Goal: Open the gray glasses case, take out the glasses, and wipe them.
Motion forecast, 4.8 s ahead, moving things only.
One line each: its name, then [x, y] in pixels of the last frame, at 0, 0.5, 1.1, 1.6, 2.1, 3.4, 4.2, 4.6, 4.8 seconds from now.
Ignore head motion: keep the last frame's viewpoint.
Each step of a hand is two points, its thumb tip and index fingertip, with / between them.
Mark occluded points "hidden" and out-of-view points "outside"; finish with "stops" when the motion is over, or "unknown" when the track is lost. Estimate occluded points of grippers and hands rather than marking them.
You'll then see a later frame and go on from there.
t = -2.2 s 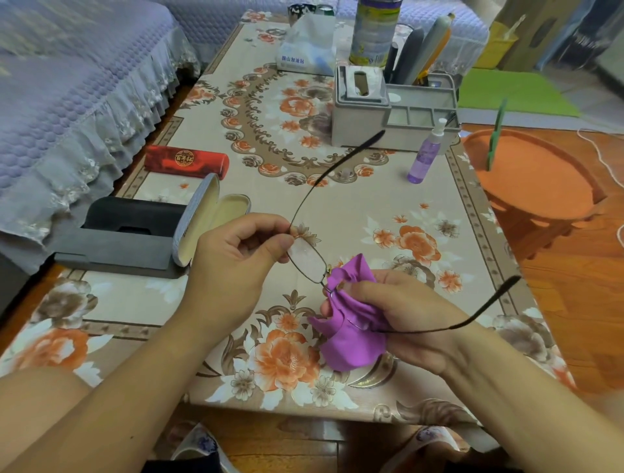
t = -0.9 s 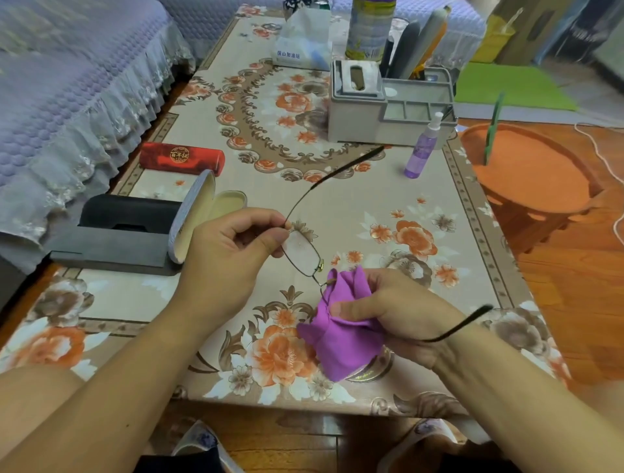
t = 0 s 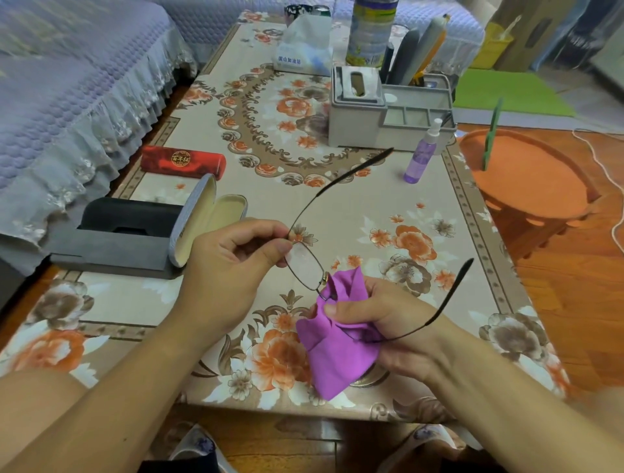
thin wire-frame glasses: [322, 290] [321, 282] [312, 269] [347, 320] [348, 332] [311, 350] [357, 253] [347, 245] [347, 251]
purple cleaning cloth: [338, 335] [337, 325] [376, 316] [331, 275] [321, 319] [296, 335] [374, 240] [370, 249] [355, 267]
left hand: [285, 243]/[291, 230] [277, 239]/[284, 227] [264, 227]/[270, 215] [315, 266]/[320, 255] [335, 281]/[334, 267] [328, 276]/[335, 275] [306, 259]/[317, 254] [294, 247]/[303, 240] [294, 237]/[302, 232]
right hand: [321, 318]/[319, 302] [328, 293]/[322, 289] [365, 287]/[358, 290] [349, 244]/[322, 245] [319, 303]/[313, 285] [307, 328]/[292, 316] [383, 253]/[374, 223] [372, 241]/[368, 223] [358, 267]/[349, 247]

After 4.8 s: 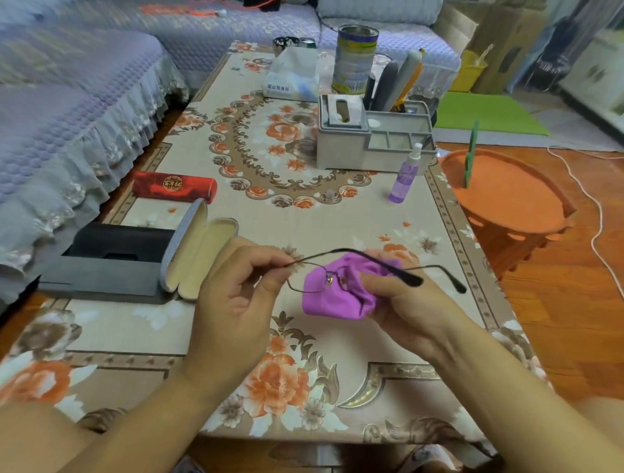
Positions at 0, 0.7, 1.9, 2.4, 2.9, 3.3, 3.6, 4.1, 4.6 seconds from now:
thin wire-frame glasses: [334, 273] [335, 290] [314, 325] [311, 316] [311, 308] [302, 311] [318, 321] [320, 351] [331, 380]
purple cleaning cloth: [343, 288] [338, 300] [315, 354] [321, 354] [325, 355] [325, 354] [350, 386] [324, 308] [313, 354]
left hand: [283, 262]/[291, 258] [279, 269]/[284, 262] [274, 249]/[278, 251] [263, 251]/[272, 248] [266, 251]/[269, 245] [263, 251]/[269, 244] [280, 260]/[285, 255] [292, 275]/[299, 273] [314, 296]/[322, 292]
right hand: [346, 288]/[338, 268] [345, 285]/[331, 278] [335, 355]/[312, 343] [318, 346]/[302, 337] [322, 313]/[308, 327] [323, 353]/[312, 341] [325, 369]/[345, 371] [328, 283]/[320, 300] [297, 348]/[296, 342]

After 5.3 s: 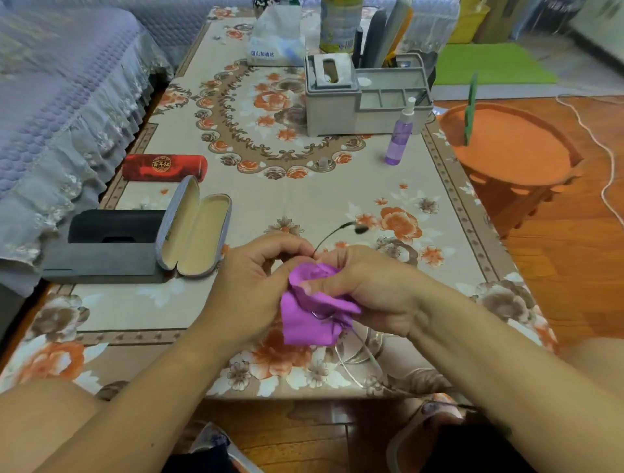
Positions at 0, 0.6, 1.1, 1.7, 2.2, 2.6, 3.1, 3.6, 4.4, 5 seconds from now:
thin wire-frame glasses: [336, 330] [281, 221] [290, 215] stops
purple cleaning cloth: [314, 306] [455, 226] [465, 235] [404, 284] [417, 250] [403, 280] [380, 336] [380, 292] [384, 257] [386, 276]
left hand: [306, 263]/[316, 256] [261, 225]/[264, 224] [269, 250]/[284, 249] [383, 284]/[392, 272] [383, 242]/[388, 220] [318, 219]/[357, 230] [413, 241]/[434, 179] [338, 266]/[326, 234] [333, 241]/[334, 220] [340, 241]/[380, 257]
right hand: [299, 299]/[300, 293] [457, 209]/[461, 201] [470, 217]/[479, 205] [433, 251]/[402, 263] [487, 208]/[458, 226] [456, 219]/[447, 242] [411, 303]/[382, 300] [423, 245]/[421, 229] [445, 230]/[442, 215] [440, 230]/[414, 237]

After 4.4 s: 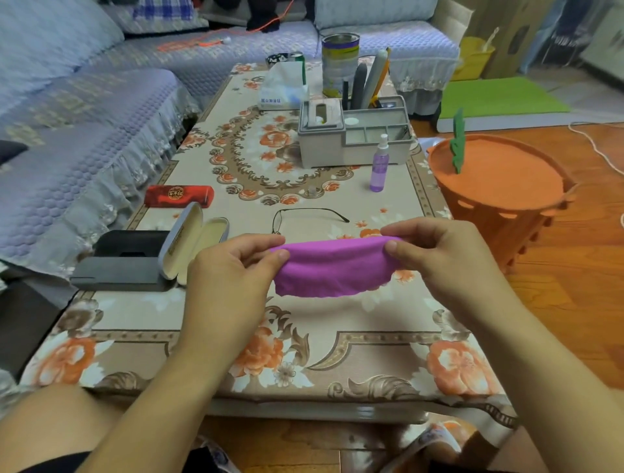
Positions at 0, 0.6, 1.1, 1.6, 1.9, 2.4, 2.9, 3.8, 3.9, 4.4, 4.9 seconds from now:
thin wire-frame glasses: [278, 228] [278, 228] [278, 228] [278, 228] [278, 228] [278, 228] [278, 228] [278, 228] [278, 228] [274, 240] [246, 281]
purple cleaning cloth: [334, 266] [330, 281] [322, 261] [325, 272] [291, 279] [201, 213] [192, 237] [197, 250] stops
left hand: [283, 250]/[284, 233] [282, 248]/[300, 257] [282, 276]/[276, 237] [268, 282]/[288, 265] [243, 289]/[256, 285] [151, 286]/[149, 270] [163, 268]/[157, 253] [165, 250]/[173, 239] [219, 235]/[230, 239] [273, 245]/[269, 247] [249, 292]/[247, 293]
right hand: [387, 244]/[380, 230] [378, 242]/[359, 249] [379, 273]/[381, 208] [388, 256]/[379, 260] [330, 263]/[330, 257] [207, 194]/[199, 191] [190, 268]/[186, 266] [290, 274]/[283, 280] [287, 269]/[281, 273] [286, 247]/[278, 257] [292, 206]/[274, 213]

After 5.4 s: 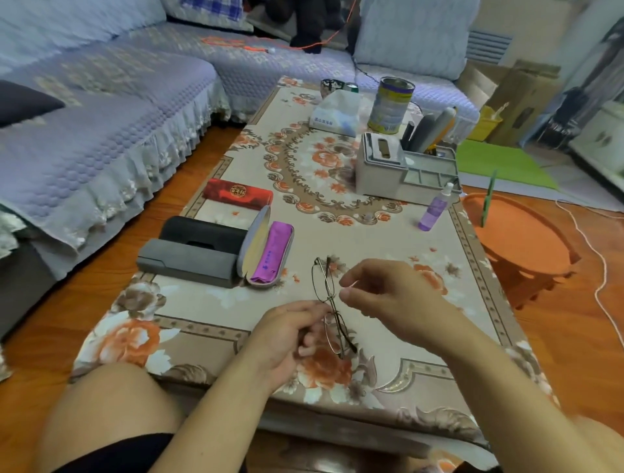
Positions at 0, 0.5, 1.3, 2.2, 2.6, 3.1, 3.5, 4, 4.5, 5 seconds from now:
thin wire-frame glasses: [331, 306] [310, 295] [262, 259] [261, 262] [263, 263] [270, 255] [270, 255] [295, 259] [303, 274] hidden
purple cleaning cloth: [273, 252] [273, 252] [273, 252] [273, 252] [273, 252] [273, 252] [273, 252] [295, 259] [303, 274] hidden
rounded blue-gray glasses case: [265, 248] [265, 248] [261, 253] [260, 251] [262, 252] [272, 250] [276, 253] [292, 260] [298, 279] [291, 282]
left hand: [328, 314]/[331, 312] [306, 293]/[310, 299] [240, 246]/[239, 246] [240, 244]/[239, 237] [243, 245]/[241, 236] [245, 246]/[244, 235] [247, 249]/[244, 237] [281, 258]/[268, 255] [280, 261]/[290, 269] [294, 263]/[280, 278]
right hand: [339, 288]/[342, 293] [318, 292]/[315, 302] [269, 237]/[260, 243] [272, 250]/[260, 252] [279, 248]/[266, 254] [309, 223]/[300, 220] [315, 233]/[294, 223] [324, 248]/[298, 259] [337, 263]/[297, 262] [318, 264]/[286, 263]

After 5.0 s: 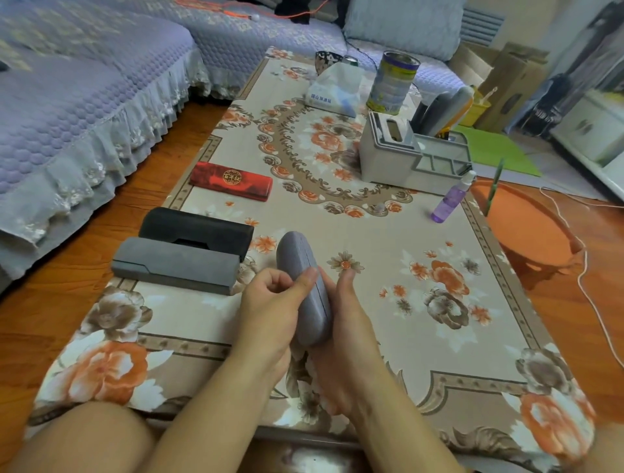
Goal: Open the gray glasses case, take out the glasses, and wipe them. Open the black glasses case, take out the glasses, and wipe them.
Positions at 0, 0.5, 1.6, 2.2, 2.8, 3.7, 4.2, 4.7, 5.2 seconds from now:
rounded blue-gray glasses case: [305, 288] [287, 290] [209, 196] [216, 197] stops
black glasses case: [196, 232] [196, 232] [196, 232] [190, 229] [309, 236] [405, 291] [401, 299] [402, 299] [317, 273]
clear-frame glasses: hidden hidden hidden hidden hidden [409, 300] [401, 308] [403, 304] [435, 238]
left hand: [313, 268]/[296, 286] [285, 320]/[284, 275] [153, 236]/[141, 215] [157, 243]/[140, 213] [215, 245]/[205, 216] [403, 324]/[381, 296] [362, 313]/[349, 270] [362, 320]/[361, 279] [305, 314]/[276, 284]
right hand: [343, 270]/[301, 267] [322, 304]/[307, 253] [222, 212]/[226, 192] [202, 241]/[201, 211] [321, 239]/[305, 207] [473, 260]/[448, 286] [462, 274]/[456, 277] [442, 308]/[447, 308] [467, 282]/[471, 275]

